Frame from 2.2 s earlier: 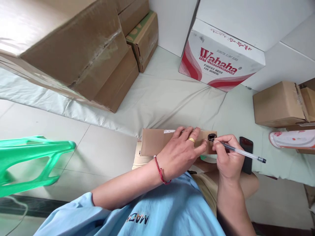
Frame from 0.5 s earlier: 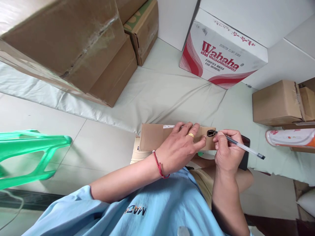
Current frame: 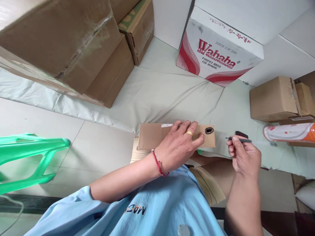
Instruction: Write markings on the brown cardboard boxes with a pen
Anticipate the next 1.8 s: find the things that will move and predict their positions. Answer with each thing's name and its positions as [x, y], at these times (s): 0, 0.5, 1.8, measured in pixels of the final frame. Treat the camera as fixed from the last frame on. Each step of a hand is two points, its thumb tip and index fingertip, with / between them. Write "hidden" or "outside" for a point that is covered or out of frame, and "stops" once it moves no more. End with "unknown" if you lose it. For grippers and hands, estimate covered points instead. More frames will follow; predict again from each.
black and clear pen: [239, 140] [226, 135] [226, 135]
black smartphone: [241, 136] [240, 146] [218, 147]
left hand: [195, 144]/[201, 135] [194, 143]/[200, 135] [168, 143]/[172, 119]
right hand: [230, 137]/[231, 140] [233, 144]/[248, 147] [206, 158]/[228, 147]

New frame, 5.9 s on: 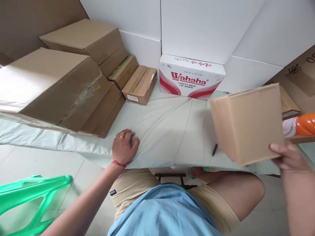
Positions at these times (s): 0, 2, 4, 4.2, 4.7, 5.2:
plain brown cardboard box with torn corner: hidden [203, 159] [174, 146] [189, 138] [182, 128] [184, 125]
left hand: [136, 137]/[135, 134] [170, 156]/[170, 153] [142, 133]/[152, 138] [152, 137]/[161, 142] [160, 155]/[152, 139] [182, 157]/[163, 108]

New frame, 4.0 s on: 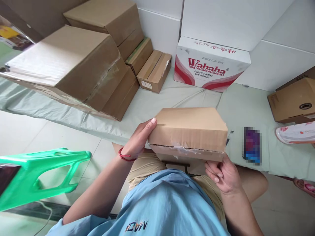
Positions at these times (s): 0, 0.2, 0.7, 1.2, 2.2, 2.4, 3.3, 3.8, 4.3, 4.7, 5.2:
black and clear pen: [229, 138] [229, 138] [229, 138] [229, 144] [180, 83] [179, 95] [178, 92] [178, 93] [181, 94] [183, 94] [186, 93]
plain brown cardboard box with torn corner: [188, 133] [207, 126] [198, 117] [201, 114] [193, 111] [193, 109] [191, 110] stops
left hand: [157, 118]/[164, 124] [167, 123]/[173, 130] [174, 140]/[167, 125] [195, 145]/[180, 94] [205, 147]/[221, 143] [204, 149]/[220, 150] [205, 147]/[219, 148] [204, 147]/[215, 144] stops
right hand: [218, 149]/[209, 159] [241, 149]/[232, 167] [231, 123]/[230, 130] [227, 140]/[230, 142] [193, 109]/[195, 118] [190, 116]/[192, 125] [185, 109]/[188, 118] [186, 107]/[189, 118] [188, 106]/[189, 115] [190, 108]/[189, 116] [190, 108]/[191, 116]

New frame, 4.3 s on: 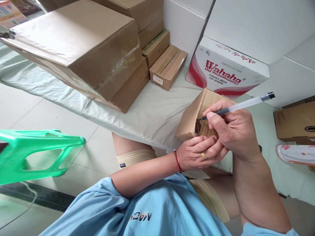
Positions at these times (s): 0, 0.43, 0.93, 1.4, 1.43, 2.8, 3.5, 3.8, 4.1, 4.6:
black and clear pen: [236, 107] [235, 107] [237, 106] [267, 142] [267, 142] [230, 144] stops
black smartphone: [264, 153] [264, 153] [264, 153] [264, 153] [264, 153] [257, 166] [239, 138] [235, 133] [227, 128] [224, 126]
plain brown cardboard box with torn corner: [202, 115] [202, 115] [203, 115] [208, 116] [209, 116] [210, 116] [205, 117] [199, 115] [196, 113] [195, 113]
left hand: [213, 156]/[224, 155] [213, 155]/[225, 154] [213, 155]/[225, 154] [203, 149]/[215, 150] [199, 148]/[210, 149] [194, 136]/[191, 101] [202, 134]/[202, 96] [202, 132]/[202, 95] [203, 130]/[204, 97] [204, 130]/[205, 97]
right hand: [209, 113]/[207, 123] [210, 115]/[208, 123] [210, 115]/[210, 124] [261, 134]/[261, 131] [254, 135]/[251, 133] [246, 168]/[257, 170] [209, 151]/[239, 127] [204, 144]/[240, 127] [200, 140]/[237, 122] [197, 139]/[238, 121]

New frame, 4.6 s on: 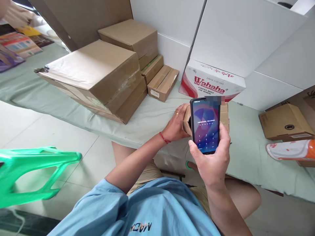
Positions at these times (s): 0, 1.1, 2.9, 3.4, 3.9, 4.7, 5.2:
black smartphone: [206, 126] [246, 159] [247, 162] stops
plain brown cardboard box with torn corner: [188, 120] [174, 146] [147, 106] stops
flat brown cardboard box with round black logo: [285, 123] [285, 123] [277, 119] hidden hidden [206, 134] [203, 147]
left hand: [197, 134]/[194, 106] [157, 125]/[170, 126] [170, 135]/[164, 144] [170, 134]/[168, 139] [170, 135]/[170, 134] [183, 154]/[192, 141] [185, 160]/[179, 140]
right hand: [190, 140]/[220, 123] [237, 160]/[254, 163] [274, 115]/[309, 117] unknown

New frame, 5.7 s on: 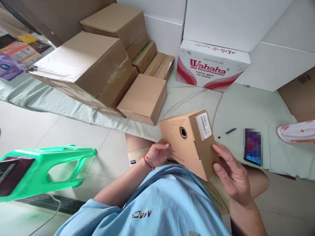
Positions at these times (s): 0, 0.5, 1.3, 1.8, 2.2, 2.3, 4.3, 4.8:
black and clear pen: [227, 132] [227, 132] [227, 132] [227, 132] [227, 132] [227, 132] hidden [220, 118]
flat brown cardboard box with round black logo: [188, 142] [196, 133] [203, 142] [193, 132] [190, 128] stops
left hand: [171, 146]/[176, 139] [162, 130]/[177, 139] [186, 157]/[197, 141] [175, 129]/[175, 127] [171, 127]/[169, 124] [171, 127]/[169, 123] [199, 148]/[199, 128] [200, 149]/[199, 128]
right hand: [214, 165]/[214, 146] [218, 158]/[228, 138] [220, 145]/[218, 140] [218, 150]/[220, 134] [212, 151]/[216, 133] [213, 150]/[216, 133] unknown

